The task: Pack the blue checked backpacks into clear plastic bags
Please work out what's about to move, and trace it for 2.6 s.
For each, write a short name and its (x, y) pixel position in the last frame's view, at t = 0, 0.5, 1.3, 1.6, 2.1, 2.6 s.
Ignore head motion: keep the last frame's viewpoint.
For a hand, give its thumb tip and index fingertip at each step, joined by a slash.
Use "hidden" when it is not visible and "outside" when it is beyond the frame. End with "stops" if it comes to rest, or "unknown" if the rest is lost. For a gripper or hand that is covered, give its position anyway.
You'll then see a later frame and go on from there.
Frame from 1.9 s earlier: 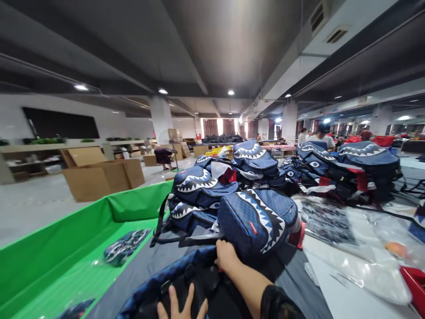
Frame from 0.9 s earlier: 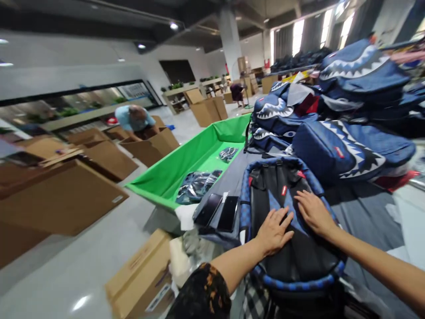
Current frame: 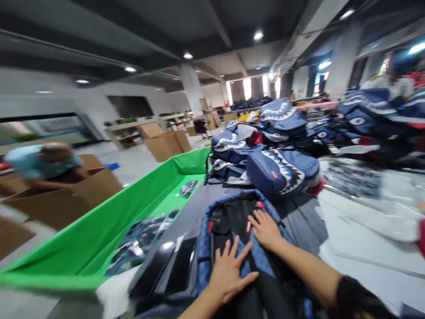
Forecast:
blue checked backpack: (242, 257) (240, 231) (239, 229) (240, 231) (241, 234) (241, 234)
clear plastic bag: (365, 195) (365, 195) (357, 186) (353, 191) (360, 190) (371, 190)
left hand: (258, 270)/(249, 241) (249, 240)/(245, 222) (248, 241)/(246, 222) (251, 240)/(247, 221) (255, 238)/(247, 220) (254, 237)/(247, 219)
right hand: (255, 229)/(249, 217) (305, 193)/(303, 197) (329, 187)/(336, 190) (342, 165)/(346, 171) unknown

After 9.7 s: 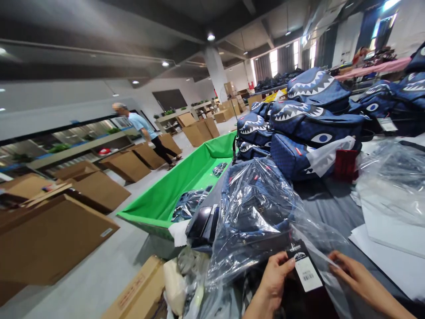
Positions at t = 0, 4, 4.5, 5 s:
clear plastic bag: (262, 222) (273, 226) (272, 223) (270, 211)
left hand: (301, 259)/(300, 262) (212, 274)/(212, 259) (215, 316)/(215, 271) (210, 248)/(219, 259)

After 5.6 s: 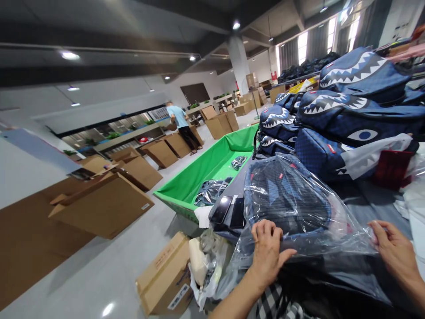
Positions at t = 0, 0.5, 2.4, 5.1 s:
clear plastic bag: (296, 217) (295, 216) (296, 213) (281, 213)
left hand: (296, 252)/(283, 236) (281, 244)/(282, 247) (288, 232)/(278, 236) (266, 234)/(253, 238)
right hand: (370, 222)/(369, 225) (375, 224)/(372, 226) (380, 257)/(384, 267) outside

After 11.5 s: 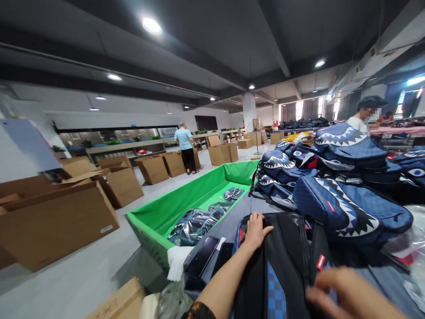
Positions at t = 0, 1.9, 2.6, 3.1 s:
blue checked backpack: (282, 270) (283, 265) (297, 303) (284, 294)
left hand: (271, 227)/(268, 219) (276, 263)/(268, 241) (270, 253)/(268, 242) (283, 236)/(269, 221)
right hand: (302, 282)/(319, 299) (279, 216)/(279, 206) (302, 251)/(296, 240) (279, 225)/(280, 224)

